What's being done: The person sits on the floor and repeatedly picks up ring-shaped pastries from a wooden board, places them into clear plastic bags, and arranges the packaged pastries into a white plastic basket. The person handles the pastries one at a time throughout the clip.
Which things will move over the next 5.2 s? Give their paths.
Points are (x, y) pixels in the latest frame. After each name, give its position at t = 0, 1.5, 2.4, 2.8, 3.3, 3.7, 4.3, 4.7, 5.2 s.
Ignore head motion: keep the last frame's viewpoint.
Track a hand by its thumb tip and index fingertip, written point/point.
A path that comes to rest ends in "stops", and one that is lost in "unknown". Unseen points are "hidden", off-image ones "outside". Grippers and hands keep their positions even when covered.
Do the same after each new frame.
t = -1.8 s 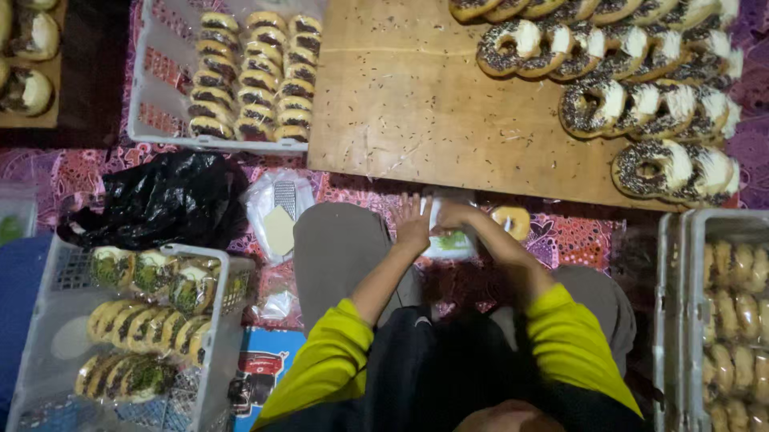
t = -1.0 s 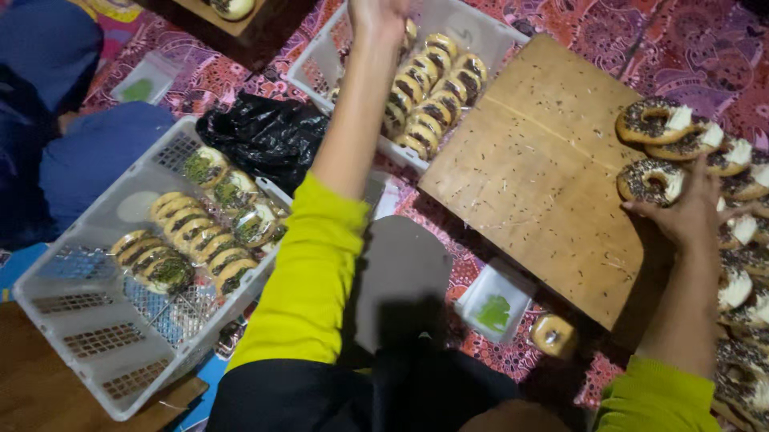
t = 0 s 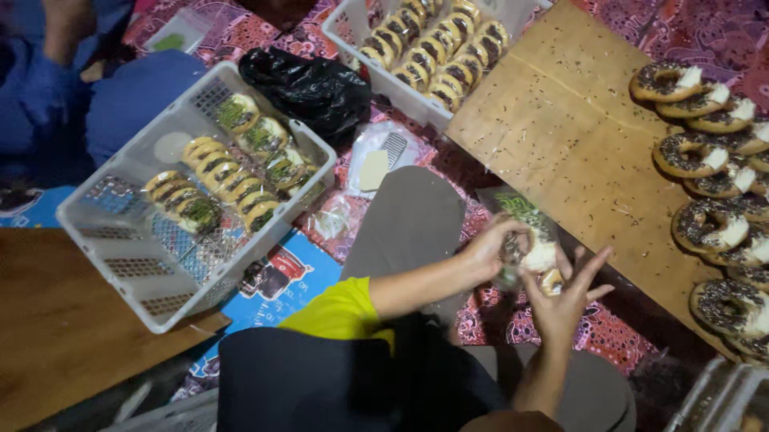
sprinkled donut with white cream: (529, 250) (470, 333) (429, 273) (579, 305) stops
sprinkled donut with white cream: (709, 228) (709, 228) (709, 228) (709, 228) (709, 228) (709, 228) (563, 263) (545, 253) (535, 240)
clear plastic bag with green logo: (517, 222) (471, 334) (428, 276) (580, 305) stops
clear plastic bag with green logo: (502, 262) (502, 262) (502, 262) (502, 262) (514, 276) (493, 230) (506, 218) (526, 219) (530, 232)
left hand: (525, 228)/(527, 226) (487, 335)/(497, 341) (408, 280)/(410, 270) (507, 282)/(515, 246) (505, 265)/(516, 219) (495, 209)/(504, 216) (496, 193)/(524, 203) (543, 233)/(539, 228) (531, 238)/(539, 240)
right hand: (518, 268)/(609, 248) (521, 340)/(529, 281) (458, 293)/(459, 287) (588, 307)/(621, 312) (509, 263)/(511, 267) (618, 273)/(669, 246) (551, 274)/(666, 245) (531, 259)/(645, 257) (516, 268)/(622, 252)

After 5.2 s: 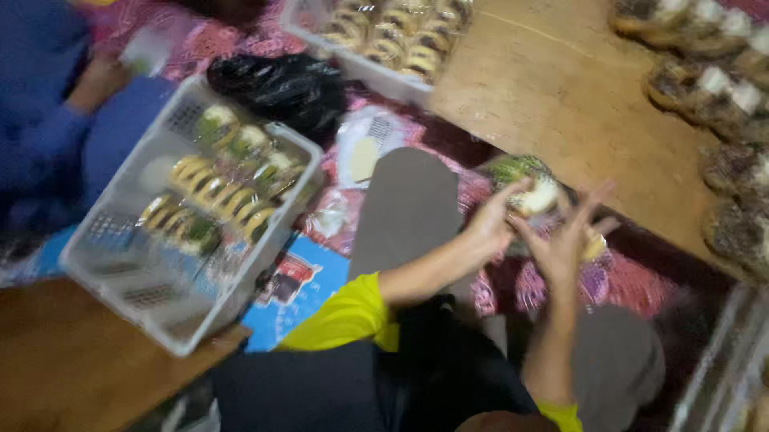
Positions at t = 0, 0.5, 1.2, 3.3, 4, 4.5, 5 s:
sprinkled donut with white cream: (526, 188) (477, 190) (485, 274) hidden hidden hidden hidden
sprinkled donut with white cream: (738, 232) (738, 232) (738, 232) (738, 232) (738, 232) (682, 260) (579, 219)
clear plastic bag with green logo: (519, 180) (472, 191) (481, 269) hidden hidden hidden hidden
clear plastic bag with green logo: (504, 225) (504, 225) (504, 225) (514, 232) (501, 206) (565, 200) (586, 209)
left hand: (520, 187)/(530, 187) (480, 200)/(485, 198) (487, 250)/(496, 243) (496, 243)/(512, 197) (508, 182)/(522, 191) (554, 178)/(583, 181) (577, 211)/(582, 211)
right hand: (508, 218)/(611, 182) (496, 248)/(563, 219) (525, 257)/(523, 249) (530, 221)/(530, 211) (640, 262)/(679, 224) (666, 280)/outside (572, 249)/(692, 242)

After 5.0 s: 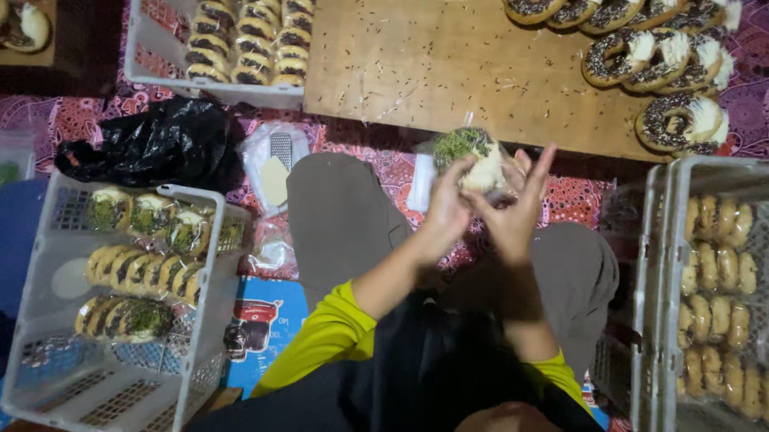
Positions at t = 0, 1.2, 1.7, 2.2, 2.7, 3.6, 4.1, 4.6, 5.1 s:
sprinkled donut with white cream: (471, 162) (437, 279) (411, 255) (349, 239) (399, 238) (394, 238) (395, 238) (496, 175) (500, 171)
clear plastic bag with green logo: (464, 154) (438, 278) (412, 257) (351, 241) (401, 240) (395, 240) (396, 240) (495, 178) (497, 171)
left hand: (461, 157)/(468, 154) (444, 279)/(450, 274) (386, 217)/(403, 216) (336, 263)/(331, 254) (369, 262)/(373, 251) (369, 264)/(371, 254) (371, 264)/(373, 255) (424, 214)/(426, 200) (484, 166)/(493, 163)
right hand: (464, 197)/(557, 150) (543, 230)/(552, 204) (428, 221)/(417, 217) (376, 237)/(378, 233) (411, 237)/(408, 222) (411, 223)/(400, 221) (408, 233)/(403, 222) (501, 181)/(508, 166) (503, 165)/(500, 163)

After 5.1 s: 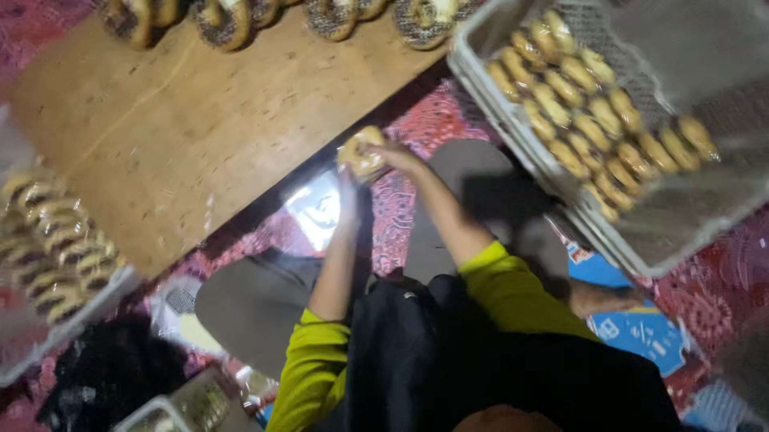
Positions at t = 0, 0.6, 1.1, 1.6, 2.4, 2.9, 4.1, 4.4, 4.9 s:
sprinkled donut with white cream: hidden hidden (453, 246) (467, 214) (321, 246) (351, 219) (366, 152) stops
sprinkled donut with white cream: hidden hidden (467, 251) (515, 222) hidden hidden hidden hidden hidden
sprinkled donut with white cream: (363, 152) (383, 167) (491, 264) (539, 228) hidden hidden hidden hidden hidden
sprinkled donut with white cream: (425, 17) (425, 17) (425, 17) (425, 17) (425, 17) (425, 17) (425, 17) (425, 17) outside
clear plastic bag with green logo: hidden hidden (453, 246) (464, 213) (322, 250) (351, 225) (366, 152) stops
clear plastic bag with green logo: hidden hidden (467, 251) (515, 222) hidden hidden hidden hidden hidden
clear plastic bag with green logo: (363, 152) (383, 169) (491, 264) (539, 228) hidden hidden hidden hidden hidden
clear plastic bag with green logo: (318, 210) (318, 210) (318, 210) (318, 210) (318, 210) (318, 210) (334, 212) (323, 204) (283, 214)
left hand: (344, 166)/(352, 151) (355, 179)/(360, 165) (457, 265)/(445, 226) (450, 220)/(449, 197) (303, 256)/(317, 244) (328, 228)/(339, 215) (330, 233)/(294, 199) (299, 218)/(257, 210) (258, 218)/(271, 199)
right hand: (359, 148)/(359, 142) (389, 174)/(393, 143) (498, 273)/(481, 247) (539, 239)/(532, 187) (650, 43)/(677, 6) (210, 73)/(198, 56) (315, 205)/(310, 196) (312, 213)/(314, 210) (427, 43)/outside

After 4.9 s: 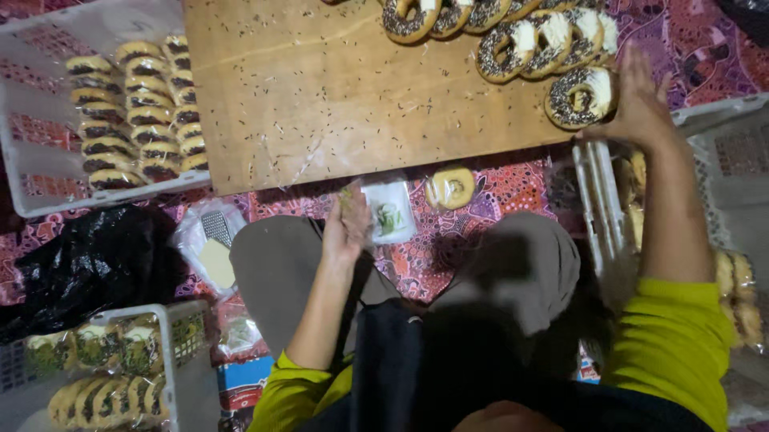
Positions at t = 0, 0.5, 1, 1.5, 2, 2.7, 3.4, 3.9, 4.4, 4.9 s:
sprinkled donut with white cream: (580, 97) (487, 201) (408, 219) (366, 213) (408, 289) (425, 292) (387, 306) (311, 308) (321, 283) (473, 195)
clear plastic bag with green logo: (352, 206) (385, 194) (380, 207) (359, 213) (400, 292) (426, 296) (387, 310) (312, 313) (322, 286) (473, 195)
left hand: (333, 198)/(352, 188) (359, 187)/(387, 176) (384, 208)/(381, 199) (371, 218)/(380, 207) (381, 267)/(397, 261) (240, 264)/(232, 255) (213, 346)/(167, 305) (271, 296)/(274, 283) (314, 304)/(307, 295) (394, 240)/(378, 200)
right hand: (573, 137)/(626, 42) (491, 233)/(560, 149) (413, 260)/(476, 193) (447, 249)/(453, 220) (411, 277)/(397, 264) (433, 304)/(414, 269) (385, 302)/(377, 279) (315, 265)/(306, 268) (347, 271)/(352, 268) (439, 196)/(445, 183)

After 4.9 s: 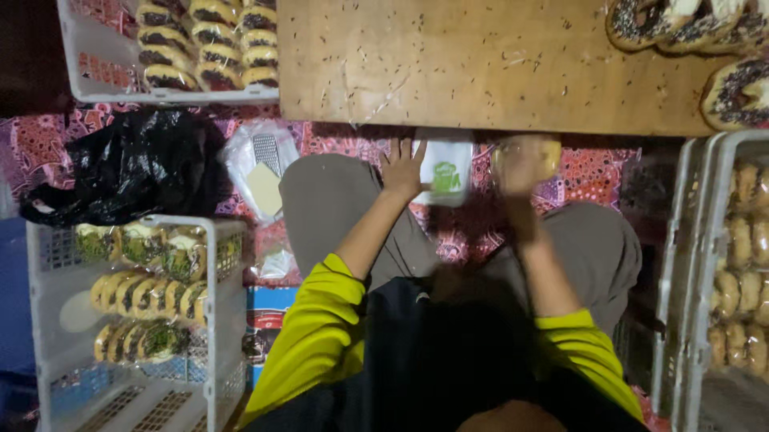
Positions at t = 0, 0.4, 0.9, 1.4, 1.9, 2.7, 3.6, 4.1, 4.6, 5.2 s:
sprinkled donut with white cream: (529, 158) (536, 162) (536, 162) (536, 162) (536, 162) (536, 162) (536, 162) hidden hidden (554, 283)
sprinkled donut with white cream: (640, 20) (640, 20) outside (476, 155) (445, 161) (453, 288) (357, 242) (529, 170) (510, 167) (547, 297)
donut wrapped in clear plastic: (497, 170) (497, 170) (497, 170) (497, 170) (497, 170) (497, 170) (497, 170) (497, 170) (516, 207) (547, 267)
clear plastic bag with green logo: (529, 158) (536, 162) (536, 162) (536, 162) (536, 162) (536, 162) (536, 162) hidden hidden (554, 283)
clear plastic bag with green logo: (443, 168) (444, 171) (349, 126) (399, 130) (435, 193) (435, 353) (350, 263) (532, 177) (523, 172) (612, 314)
left hand: (428, 190)/(421, 143) (425, 179)/(414, 133) (333, 140)/(361, 129) (388, 119)/(422, 103) (443, 170)/(456, 161) (447, 295)/(467, 278) (342, 270)/(338, 265) (437, 198)/(426, 172) (502, 164)/(487, 155) (530, 291)/(532, 236)
right hand: (489, 151)/(501, 138) (428, 166)/(435, 162) (525, 6)/outside (463, 183)/(533, 107) (460, 224)/(566, 175) (549, 229)/(521, 197) (387, 245)/(389, 247) (539, 169)/(567, 161) (532, 168)/(520, 168) (576, 313)/(573, 278)

